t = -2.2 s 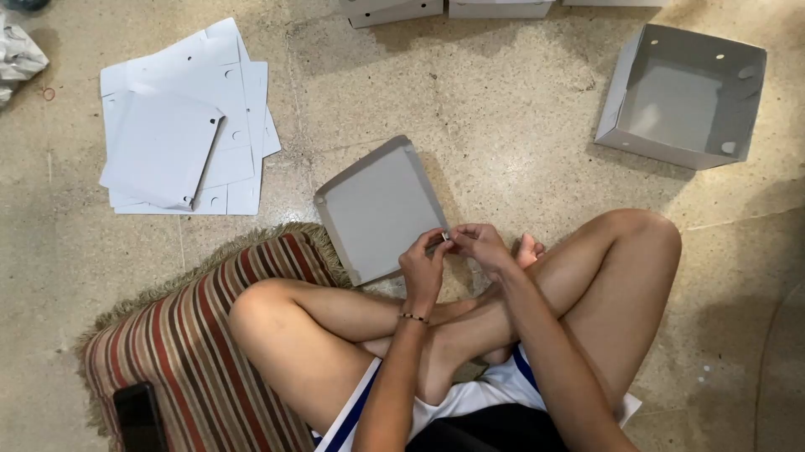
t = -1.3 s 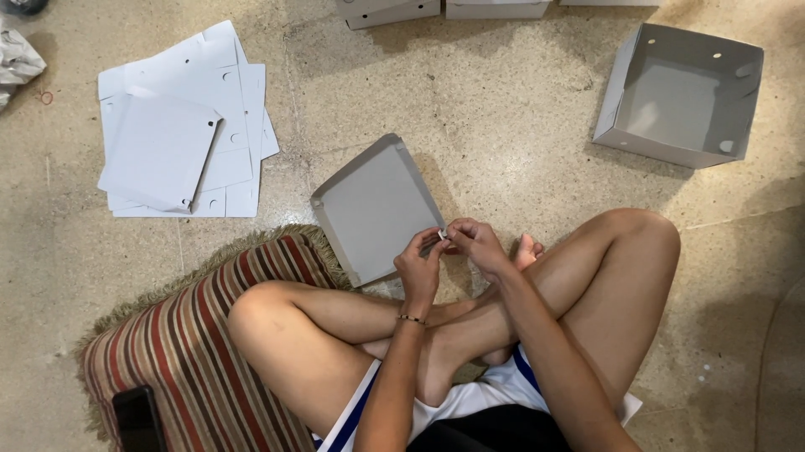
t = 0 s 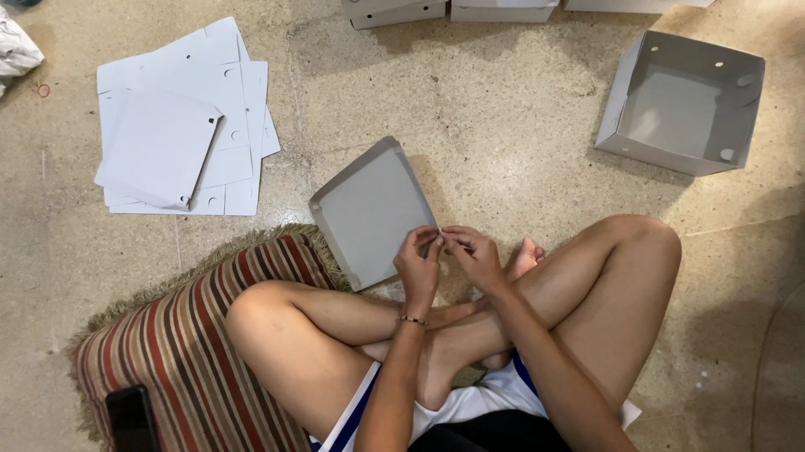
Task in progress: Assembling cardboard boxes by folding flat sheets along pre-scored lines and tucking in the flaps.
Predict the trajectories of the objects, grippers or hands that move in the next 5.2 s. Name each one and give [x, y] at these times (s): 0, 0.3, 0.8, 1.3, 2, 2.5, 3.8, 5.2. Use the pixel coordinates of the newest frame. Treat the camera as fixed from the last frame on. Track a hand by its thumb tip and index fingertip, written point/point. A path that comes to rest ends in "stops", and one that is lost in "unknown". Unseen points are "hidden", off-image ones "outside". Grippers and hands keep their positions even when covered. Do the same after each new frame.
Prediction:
shallow white cardboard box lid: [374, 213] [385, 219] [418, 240] [406, 244] [408, 245] [406, 246] [406, 187] [388, 177]
deep cardboard box base: [682, 103] [682, 103] [682, 103] [682, 103] [682, 103] [682, 103] [682, 103] [571, 157]
left hand: [441, 236]/[435, 228] [456, 243]/[447, 234] [473, 267]/[466, 258] [465, 193]/[467, 192] [463, 192]/[459, 187] [459, 202]/[458, 194] [482, 198]/[481, 194] [408, 244]/[405, 247]
right hand: [447, 240]/[441, 236] [467, 235]/[458, 241] [477, 205]/[481, 200] [472, 207]/[473, 199] [474, 204]/[472, 201] [471, 201]/[470, 196] [469, 233]/[468, 202] [504, 209]/[506, 200]

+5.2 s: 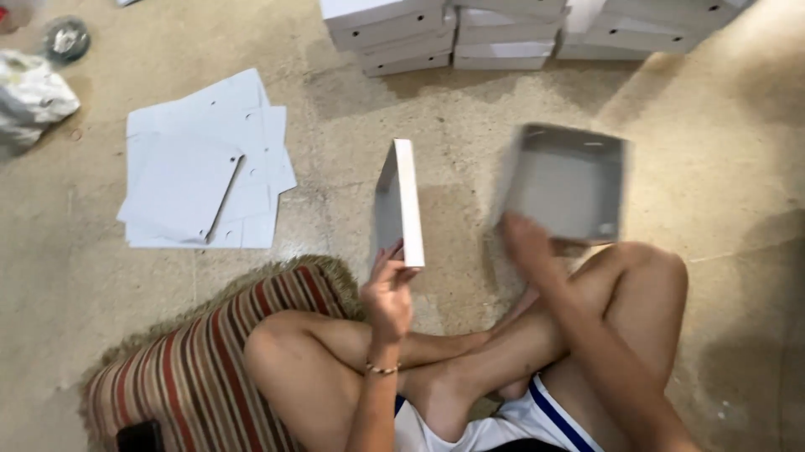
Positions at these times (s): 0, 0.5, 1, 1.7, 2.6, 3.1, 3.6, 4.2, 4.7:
shallow white cardboard box lid: [399, 205] [391, 226] [491, 239] [407, 233] [420, 242] [421, 241] [424, 242] [418, 242] [407, 239]
deep cardboard box base: [566, 186] [475, 240] [396, 246] [426, 286] [427, 301] [428, 299] [434, 298] [430, 298] [419, 293]
left hand: [418, 267]/[416, 269] [349, 328]/[328, 296] [446, 330]/[436, 308] [387, 298]/[370, 288] [375, 291]/[364, 288] [377, 288]/[365, 283] [383, 288]/[368, 274] [378, 285]/[362, 261] [374, 231]/[341, 204]
right hand: [506, 236]/[507, 228] [475, 268]/[468, 254] [532, 253]/[550, 229] [431, 222]/[452, 194] [467, 256]/[483, 260] [468, 258]/[484, 260] [468, 259]/[484, 256] [464, 267]/[476, 259] [459, 251]/[495, 218]

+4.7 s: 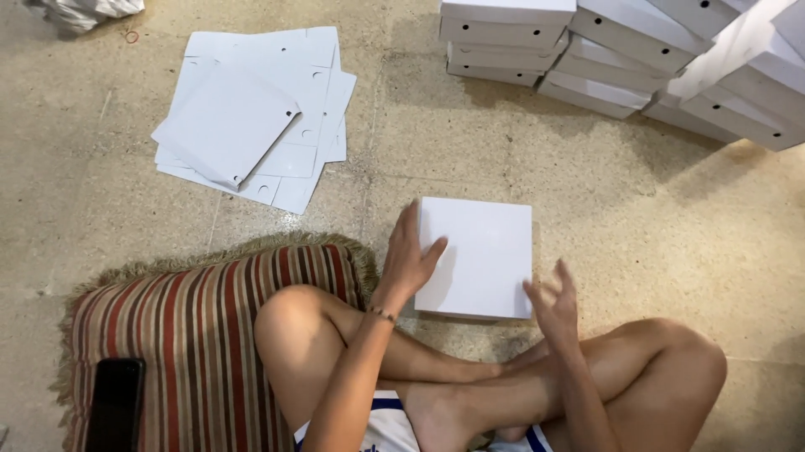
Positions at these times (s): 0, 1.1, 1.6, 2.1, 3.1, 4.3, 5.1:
shallow white cardboard box lid: [474, 256] [481, 249] [554, 6] outside stops
deep cardboard box base: [472, 315] hidden [533, 79] [527, 7] stops
stack of white cardboard lid blanks: hidden hidden hidden outside [325, 90] [317, 98] [516, 203]
left hand: [448, 239]/[417, 200] [442, 202]/[421, 180] [382, 198]/[381, 188] [364, 201]/[353, 189] [363, 198]/[350, 186] [354, 192]/[347, 183] [332, 196]/[319, 182]
right hand: [519, 283]/[561, 260] [523, 272]/[535, 250] [611, 28]/[603, 18] outside [346, 103]/[390, 90] [386, 87]/[391, 76] [519, 213]/[546, 187]

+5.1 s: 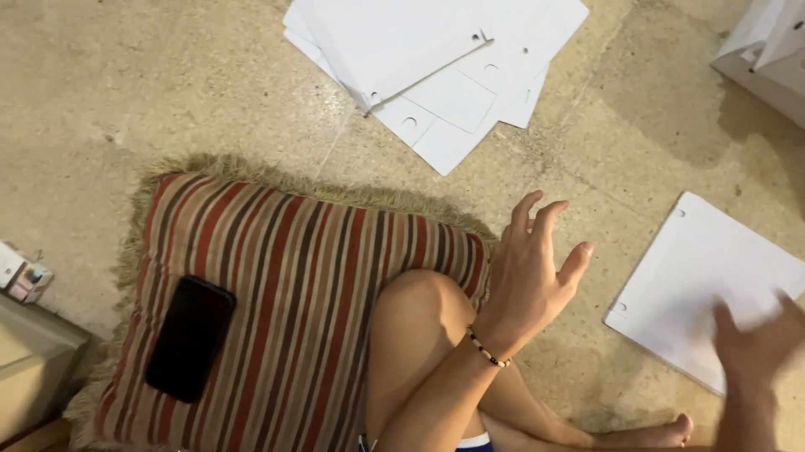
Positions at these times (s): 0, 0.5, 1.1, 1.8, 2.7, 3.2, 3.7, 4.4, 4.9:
small flat white cardboard blank: [390, 38] [381, 20] [309, 48] [269, 98] stops
large cardboard box blank, grey inside: [528, 56] [528, 56] [528, 56] [476, 61] hidden hidden outside [755, 382] outside
large flat white cardboard blank: hidden hidden hidden hidden [548, 165] [558, 178] [676, 252] stops
left hand: [589, 245]/[565, 207] [547, 251]/[539, 212] [552, 263]/[540, 240] [575, 263]/[540, 235] [587, 257]/[552, 209] [566, 255]/[543, 203] [598, 238]/[565, 206] [578, 396]/[617, 375] [639, 405]/[653, 407]
right hand: [718, 304]/[782, 295] [420, 27]/[492, 0] [381, 87]/[398, 76] [450, 137]/[445, 118] unknown

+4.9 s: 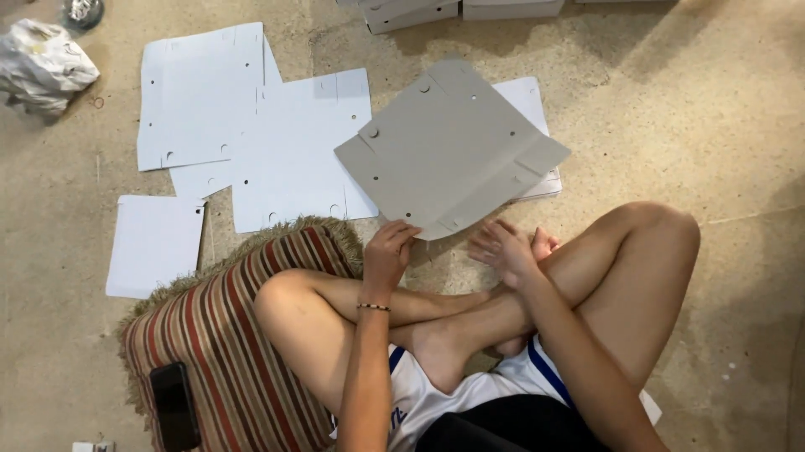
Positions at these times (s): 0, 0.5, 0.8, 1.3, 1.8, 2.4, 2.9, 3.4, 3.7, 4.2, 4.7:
large cardboard box blank, grey inside: [449, 151] [451, 152] [450, 149] [436, 155] [420, 158] [409, 158] [410, 158] [409, 158] [420, 169] [434, 193] [429, 200]
left hand: [413, 236]/[421, 231] [417, 236]/[424, 231] [427, 227]/[419, 212] [449, 233]/[450, 217] [455, 240]/[450, 228] [453, 241]/[447, 228] [454, 241]/[446, 229] [452, 238]/[444, 219] [459, 243]/[453, 227] [515, 154]/[492, 143] [473, 164]/[477, 135]
right hand: [490, 220]/[499, 219] [475, 227]/[477, 225] [462, 228]/[469, 220] [454, 236]/[466, 222] [458, 236]/[469, 219] [453, 237]/[466, 215] [455, 236]/[468, 215] [458, 240]/[465, 218] [464, 237]/[466, 222] [496, 198]/[502, 190] [500, 195]/[504, 189]

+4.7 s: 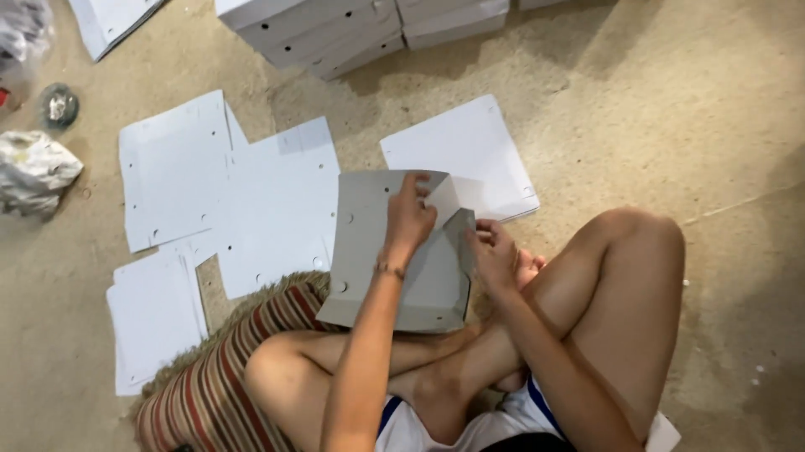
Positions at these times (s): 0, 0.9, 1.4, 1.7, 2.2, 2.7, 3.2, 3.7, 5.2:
large cardboard box blank, grey inside: [392, 254] [385, 266] [384, 256] [384, 230] [382, 243] [370, 246] [366, 254] [359, 256] [404, 266]
left hand: [431, 210]/[430, 178] [454, 250]/[445, 223] [462, 242]/[463, 215] [459, 260]/[471, 248] [349, 318]/[367, 308] [435, 276]/[419, 243] [413, 277]/[406, 255] [411, 279]/[403, 256] [461, 316]/[448, 274]
right hand: [468, 232]/[473, 224] [455, 233]/[457, 228] [471, 234]/[478, 234] [499, 248]/[507, 253] [453, 246]/[467, 222] [435, 244]/[435, 250] [438, 258]/[445, 252] [430, 270]/[432, 251] [444, 230]/[459, 219]

